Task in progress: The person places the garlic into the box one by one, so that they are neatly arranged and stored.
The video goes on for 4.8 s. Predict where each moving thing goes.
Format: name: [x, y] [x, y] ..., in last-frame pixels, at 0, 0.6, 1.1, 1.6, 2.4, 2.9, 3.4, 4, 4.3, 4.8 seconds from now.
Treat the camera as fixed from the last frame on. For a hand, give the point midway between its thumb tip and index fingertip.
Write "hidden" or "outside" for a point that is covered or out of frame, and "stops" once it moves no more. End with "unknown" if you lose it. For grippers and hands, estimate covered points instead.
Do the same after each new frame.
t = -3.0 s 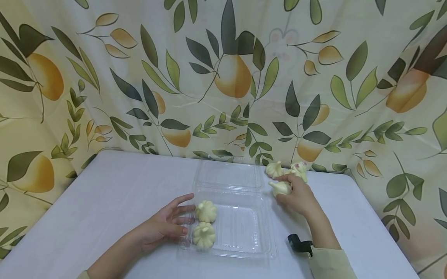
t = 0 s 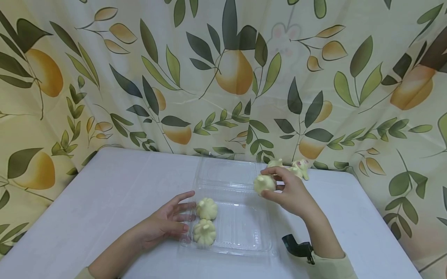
white garlic bulb: [265, 184] [257, 188] [250, 193] [243, 206] [226, 227] [225, 231] stops
right hand: [269, 184] [261, 187] [255, 192] [249, 205] [233, 226] [232, 230] [232, 231] [241, 222] [252, 210] [261, 199]

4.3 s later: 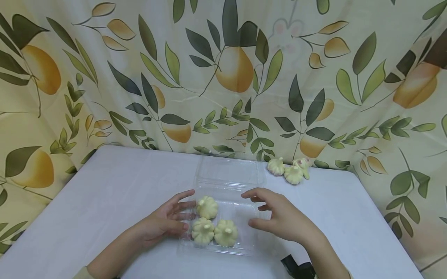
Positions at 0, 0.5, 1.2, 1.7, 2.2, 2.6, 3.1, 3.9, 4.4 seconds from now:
right hand: [253, 209] [261, 199] [276, 184] [285, 180] [294, 176] [299, 174] [305, 172] [305, 165] [301, 172]

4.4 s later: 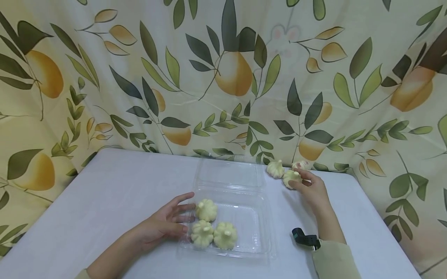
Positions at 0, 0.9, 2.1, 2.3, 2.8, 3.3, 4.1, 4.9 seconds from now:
white garlic bulb: [291, 179] [286, 184] [283, 185] [283, 184] [280, 182] [278, 181] [274, 180] [270, 181]
right hand: [300, 174] [293, 179] [290, 181] [289, 180] [287, 178] [284, 178] [281, 179] [277, 181]

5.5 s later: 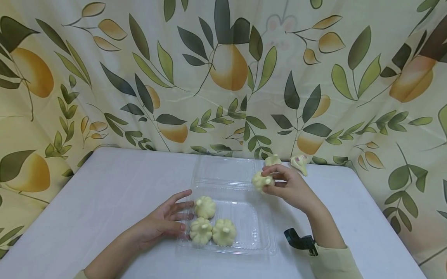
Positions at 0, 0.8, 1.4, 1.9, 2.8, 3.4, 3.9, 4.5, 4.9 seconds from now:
white garlic bulb: [263, 181] [253, 187] [246, 192] [239, 196] [227, 208] stops
right hand: [270, 182] [260, 188] [255, 194] [249, 198] [237, 211] [240, 202] [256, 188] [267, 181] [271, 179]

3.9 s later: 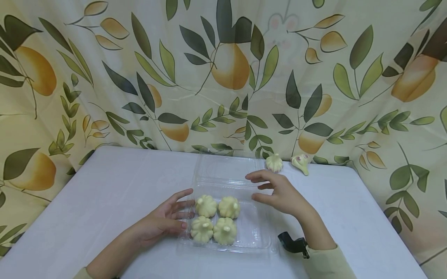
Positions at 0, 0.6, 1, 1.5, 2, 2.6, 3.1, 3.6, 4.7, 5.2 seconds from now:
white garlic bulb: [274, 163] [274, 163] [274, 163] [274, 163] [274, 163] [274, 163] [274, 162] [269, 168] [273, 173] [274, 174]
right hand: [257, 188] [268, 181] [272, 179] [278, 176] [282, 172] [292, 165] [282, 162] [276, 166] [281, 170] [284, 172]

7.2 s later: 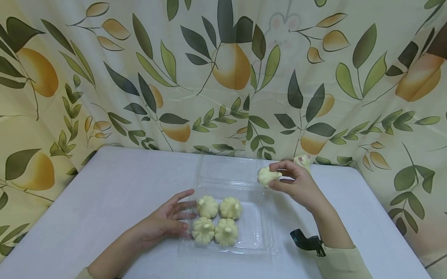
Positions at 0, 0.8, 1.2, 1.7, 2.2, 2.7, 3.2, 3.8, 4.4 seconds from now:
white garlic bulb: [267, 177] [260, 184] [257, 189] [254, 198] [252, 210] [251, 222] [249, 229] [251, 235] [252, 235]
right hand: [277, 177] [270, 186] [268, 191] [264, 200] [261, 211] [258, 222] [259, 229] [258, 234] [268, 202]

